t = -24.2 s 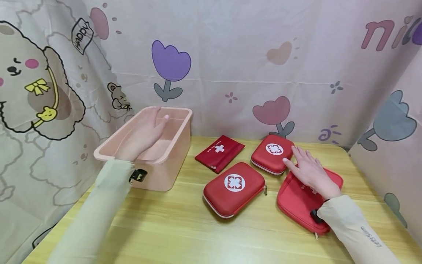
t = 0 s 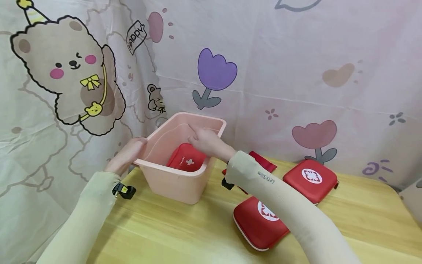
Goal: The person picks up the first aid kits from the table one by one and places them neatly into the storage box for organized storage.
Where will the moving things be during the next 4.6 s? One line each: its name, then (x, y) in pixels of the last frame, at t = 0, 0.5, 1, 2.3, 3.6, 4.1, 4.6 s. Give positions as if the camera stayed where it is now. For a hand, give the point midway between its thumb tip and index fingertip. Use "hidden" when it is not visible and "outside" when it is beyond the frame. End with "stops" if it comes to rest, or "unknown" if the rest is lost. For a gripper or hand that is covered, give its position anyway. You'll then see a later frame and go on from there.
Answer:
right hand: (184, 131) (199, 139) (209, 145) (243, 157) (274, 161) (287, 165) (297, 167)

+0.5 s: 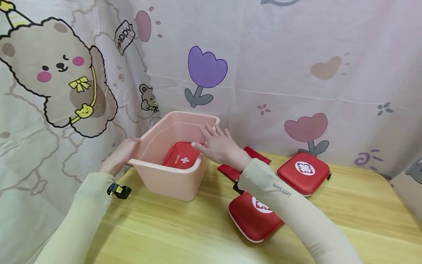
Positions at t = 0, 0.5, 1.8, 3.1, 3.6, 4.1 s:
right hand: (191, 136) (202, 141) (237, 151) (268, 154) (281, 157) (291, 159)

